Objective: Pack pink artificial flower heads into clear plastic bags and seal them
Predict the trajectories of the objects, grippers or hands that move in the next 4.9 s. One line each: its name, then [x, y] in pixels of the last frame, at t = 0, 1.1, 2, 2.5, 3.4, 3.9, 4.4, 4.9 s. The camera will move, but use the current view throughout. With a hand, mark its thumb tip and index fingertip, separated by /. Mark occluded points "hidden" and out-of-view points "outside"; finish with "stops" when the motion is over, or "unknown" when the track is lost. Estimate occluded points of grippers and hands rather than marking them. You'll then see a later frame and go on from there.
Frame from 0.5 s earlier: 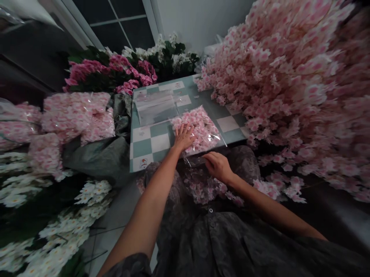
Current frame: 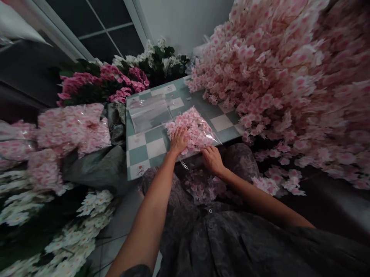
left hand: [187, 137]/[186, 128] [190, 137]/[188, 128] [187, 171]/[185, 172] [185, 173]/[185, 173] [185, 166]/[185, 170] [182, 167]/[182, 172] [181, 170]/[181, 153] [184, 165]/[189, 159]

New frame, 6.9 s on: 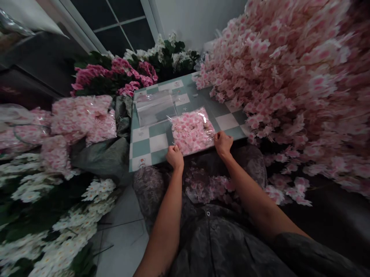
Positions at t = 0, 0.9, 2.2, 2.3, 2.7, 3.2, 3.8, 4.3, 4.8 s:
left hand: [176, 146]/[178, 149] [193, 133]/[190, 124] [190, 124]/[185, 119] [190, 125]/[185, 119] unknown
right hand: [218, 135]/[216, 136] [217, 134]/[217, 135] [191, 128]/[188, 119] [191, 128]/[188, 120] [191, 128]/[188, 121] [191, 129]/[189, 122] [195, 156]/[189, 140] [216, 120]/[211, 122] [212, 129]/[213, 127]

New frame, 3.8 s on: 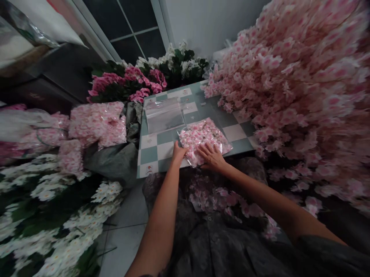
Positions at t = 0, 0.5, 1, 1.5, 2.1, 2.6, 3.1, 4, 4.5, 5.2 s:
clear plastic bag of pink flower heads: [203, 142] [205, 141] [204, 150] [202, 148] [202, 151] [202, 148] [206, 141] [206, 149] stops
left hand: [189, 149]/[179, 142] [178, 141]/[176, 135] [186, 152]/[184, 147] [196, 154]/[192, 144] [191, 151]/[186, 150] [190, 154]/[187, 150] [180, 147]/[179, 143] [188, 151]/[184, 150] [183, 147]/[182, 147] [180, 146]/[181, 146]
right hand: [202, 166]/[197, 150] [226, 136]/[220, 135] [221, 142]/[221, 138] [207, 146]/[207, 136] [210, 149]/[210, 138] [221, 139]/[219, 135] [228, 149]/[223, 147] [206, 161]/[201, 154] [211, 160]/[208, 159] [233, 154]/[235, 155]

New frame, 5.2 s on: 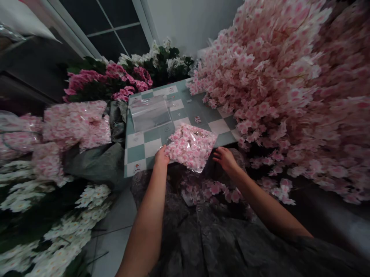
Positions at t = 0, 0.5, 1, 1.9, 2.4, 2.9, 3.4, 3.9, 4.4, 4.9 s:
left hand: [166, 144]/[167, 143] [180, 151]/[181, 151] [184, 150]/[183, 149] [188, 154]/[184, 155] [182, 152]/[176, 151] [191, 155]/[192, 156] [192, 153]/[193, 153] [192, 150]/[192, 143] [193, 149]/[191, 141] [199, 164]/[194, 150]
right hand: [216, 147]/[218, 148] [200, 156]/[203, 157] [188, 166]/[189, 163] [191, 161]/[194, 162] [205, 157]/[207, 160] [195, 164]/[196, 165] [192, 151]/[196, 155] [202, 154]/[203, 158] [214, 161]/[217, 168] [218, 156]/[219, 161]

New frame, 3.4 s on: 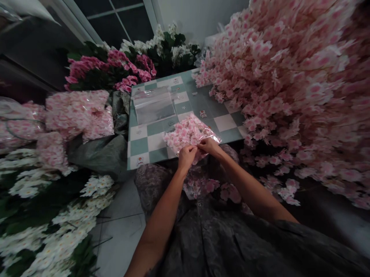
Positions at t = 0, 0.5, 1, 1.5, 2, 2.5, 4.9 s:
left hand: [196, 148]/[198, 148] [196, 145]/[196, 138] [198, 144]/[195, 135] [203, 160]/[198, 145] [202, 157]/[203, 152] [211, 158]/[208, 149] [181, 152]/[172, 141]
right hand: [197, 147]/[200, 150] [207, 149]/[208, 154] [219, 158]/[221, 165] [225, 153]/[225, 158] [217, 158]/[215, 161] [219, 158]/[219, 162] [177, 143]/[173, 139]

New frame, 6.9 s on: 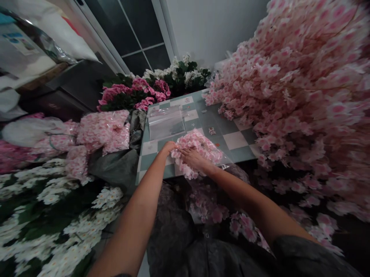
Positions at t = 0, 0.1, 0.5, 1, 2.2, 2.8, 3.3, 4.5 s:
right hand: [184, 160]/[180, 157] [183, 160]/[180, 157] [186, 163]/[181, 158] [189, 167]/[181, 162] [228, 160]/[219, 154] [223, 157]/[219, 158] [217, 150]/[219, 154] [219, 148]/[217, 148]

